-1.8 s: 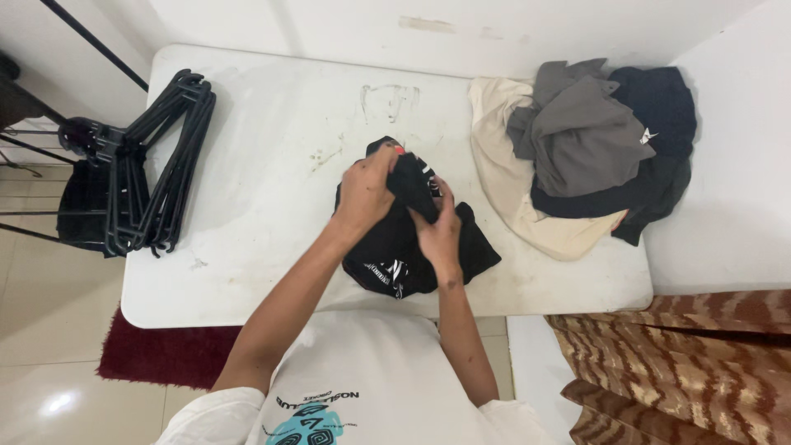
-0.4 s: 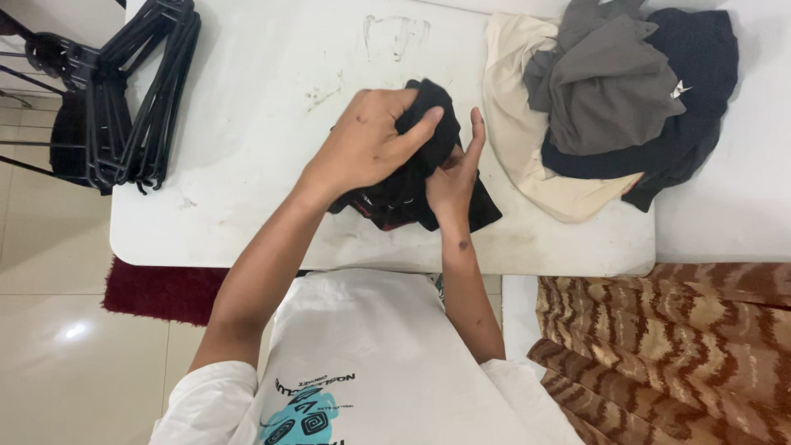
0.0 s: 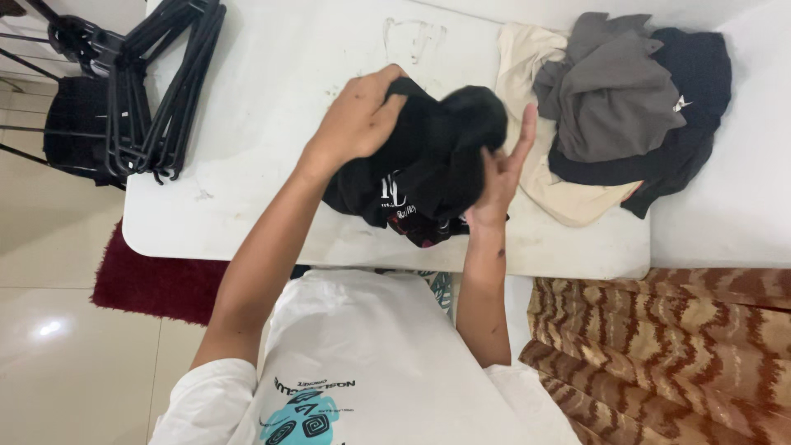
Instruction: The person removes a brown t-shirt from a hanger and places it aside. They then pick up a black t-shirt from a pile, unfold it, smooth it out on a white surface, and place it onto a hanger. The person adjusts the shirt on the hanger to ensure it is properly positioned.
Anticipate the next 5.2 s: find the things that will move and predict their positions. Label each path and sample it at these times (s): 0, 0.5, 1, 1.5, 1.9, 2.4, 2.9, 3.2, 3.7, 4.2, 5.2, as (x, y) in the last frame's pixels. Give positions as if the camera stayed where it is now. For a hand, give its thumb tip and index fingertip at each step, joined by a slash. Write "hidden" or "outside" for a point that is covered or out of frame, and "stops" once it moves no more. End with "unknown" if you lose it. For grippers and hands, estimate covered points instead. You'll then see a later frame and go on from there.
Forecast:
black printed t-shirt: (414, 163) (398, 163) (413, 193) (418, 158) (512, 160) (484, 200) (458, 222) (459, 235) (515, 323) (497, 381) (448, 233)
left hand: (399, 97)/(411, 83) (387, 75)/(380, 80) (434, 126)/(449, 114) (426, 71)/(420, 53) (480, 65)/(474, 43) (482, 125)/(462, 139) (483, 177)/(455, 187) (446, 194)/(458, 159) (506, 261)/(494, 241) (480, 386)/(470, 356) (430, 153)/(405, 168)
right hand: (475, 152)/(531, 107) (406, 191)/(452, 152) (430, 167)/(453, 149) (460, 177)/(470, 161) (633, 170)/(692, 150) (562, 192)/(635, 163) (500, 190)/(541, 145) (515, 221)/(528, 185) (699, 348)/(741, 321) (669, 317)/(719, 323) (542, 184)/(551, 159)

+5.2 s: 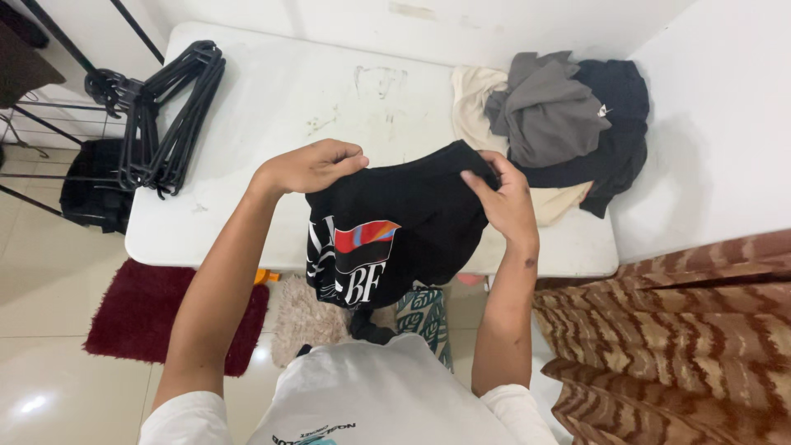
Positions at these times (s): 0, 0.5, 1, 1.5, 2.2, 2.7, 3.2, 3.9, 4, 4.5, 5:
black printed t-shirt: (389, 229) (393, 200) (391, 184) (415, 157) (400, 185) (379, 233) (371, 242) (376, 204) (376, 236) (362, 155) (354, 184)
left hand: (362, 157)/(346, 175) (347, 179)/(351, 162) (313, 163)/(321, 138) (287, 101)/(287, 73) (271, 114)/(265, 113) (252, 68)/(253, 60) (217, 225)/(199, 210) (233, 185)/(223, 178) (176, 252)/(173, 235) (262, 27)/outside (321, 215)/(309, 188)
right hand: (465, 179)/(469, 157) (500, 127)/(497, 107) (521, 123)/(521, 104) (601, 128)/(628, 106) (571, 162)/(578, 138) (587, 186)/(588, 153) (542, 229)/(537, 208) (567, 202)/(566, 194) (606, 238)/(599, 225) (505, 75)/(527, 51) (404, 215)/(420, 191)

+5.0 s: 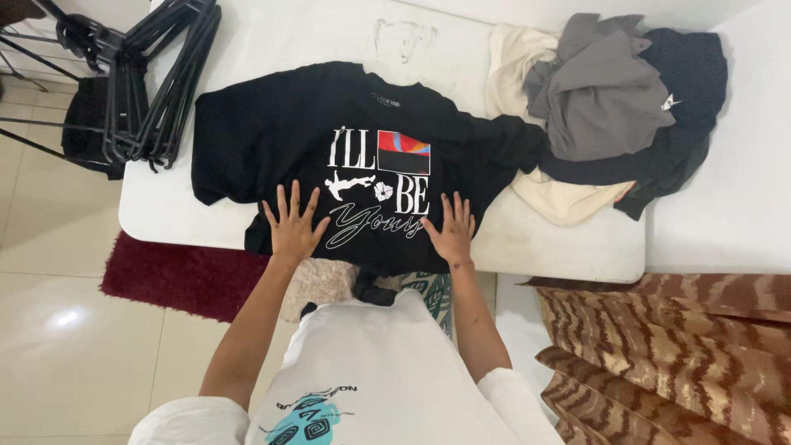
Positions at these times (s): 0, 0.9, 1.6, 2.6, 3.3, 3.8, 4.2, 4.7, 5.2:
black printed t-shirt: (368, 185) (366, 202) (362, 193) (370, 223) (360, 238) (376, 249) (366, 228) (376, 231) (365, 226)
left hand: (329, 221)/(317, 189) (277, 244)/(276, 237) (276, 239)/(232, 216) (405, 275)/(393, 238) (389, 277)/(413, 258) (234, 219)/(240, 209) (219, 202)/(238, 182) (130, 177)/(125, 147) (148, 200)/(146, 178)
right hand: (422, 223)/(444, 197) (436, 269)/(458, 252) (435, 259)/(466, 235) (522, 269)/(537, 245) (416, 285)/(431, 251) (539, 270)/(540, 252) (458, 289)/(473, 253) (616, 263)/(675, 263) (542, 288)/(547, 269)

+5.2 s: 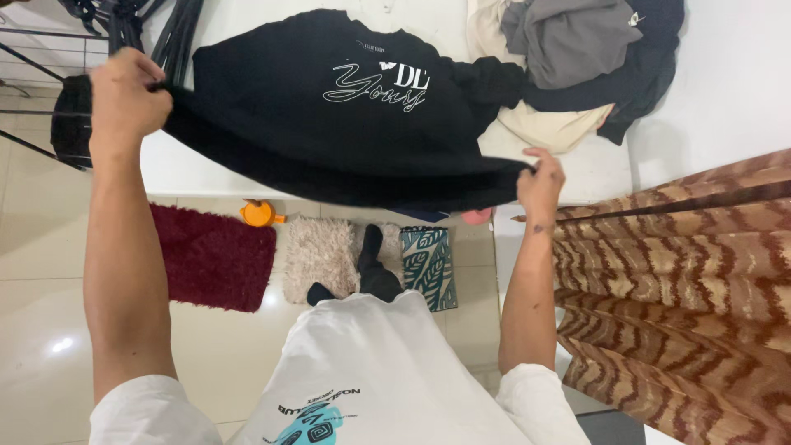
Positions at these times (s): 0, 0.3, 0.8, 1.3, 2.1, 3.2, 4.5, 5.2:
black printed t-shirt: (358, 117) (368, 91) (369, 116) (365, 142) outside (349, 103) (353, 107) (345, 106)
left hand: (155, 100)/(152, 77) (164, 120)/(164, 103) (172, 136)/(171, 127) (201, 230)/(208, 226) unknown
right hand: (530, 176)/(533, 155) (536, 175)/(552, 151) (542, 179)/(549, 162) (524, 225)/(513, 216) outside (495, 220)/(496, 206) (436, 192)/(443, 172) (441, 190)/(462, 170)

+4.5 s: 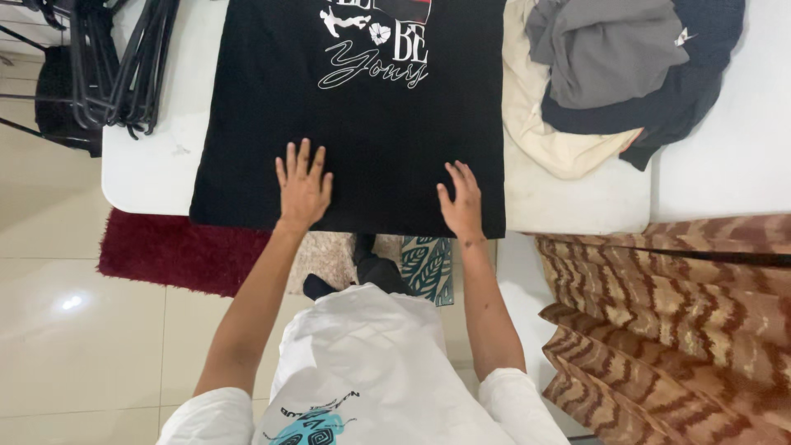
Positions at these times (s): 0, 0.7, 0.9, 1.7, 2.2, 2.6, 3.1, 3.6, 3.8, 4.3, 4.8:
black printed t-shirt: (358, 93) (352, 97) (356, 94) (363, 81) (359, 87) (368, 87) (357, 85) (361, 101) (363, 118) (365, 155) (361, 137)
left hand: (324, 178)/(316, 149) (256, 182)/(232, 155) (251, 182)/(223, 156) (249, 196)/(230, 166) (251, 172)/(225, 151) (206, 204)/(192, 205) (190, 213)/(194, 213) (198, 239)/(198, 234) (202, 256)/(203, 250) (213, 278)/(210, 276) (230, 247)/(209, 233)
right hand: (442, 189)/(451, 167) (448, 186)/(471, 167) (454, 192)/(480, 173) (492, 230)/(519, 223) (483, 195)/(502, 182) (502, 216)/(517, 214) (497, 222)/(504, 216) (497, 243)/(504, 238) (492, 260)/(498, 253) (478, 288)/(485, 282) (477, 281)/(489, 278)

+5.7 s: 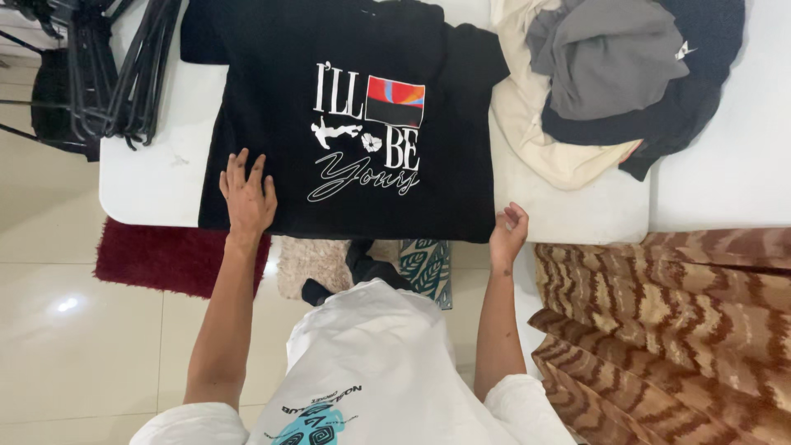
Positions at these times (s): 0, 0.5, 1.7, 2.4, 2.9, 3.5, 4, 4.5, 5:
black printed t-shirt: (353, 155) (339, 145) (338, 143) (339, 152) (340, 147) (338, 156) (339, 145) (339, 148) (349, 140)
left hand: (269, 179)/(261, 157) (286, 148)/(258, 122) (472, 29)/(474, 29) (424, 19)/(421, 7) outside (478, 32)/(488, 9) (544, 78)/(554, 39) (536, 73)/(552, 53) (540, 75)/(557, 47)
right hand: (501, 216)/(511, 205) (493, 110)/(501, 100) (483, 58)/(501, 30) (542, 73)/(575, 49) (576, 77)/(584, 62) (585, 78)/(613, 71) (571, 69)/(593, 45) (580, 67)/(590, 56) (595, 52)/(597, 35)

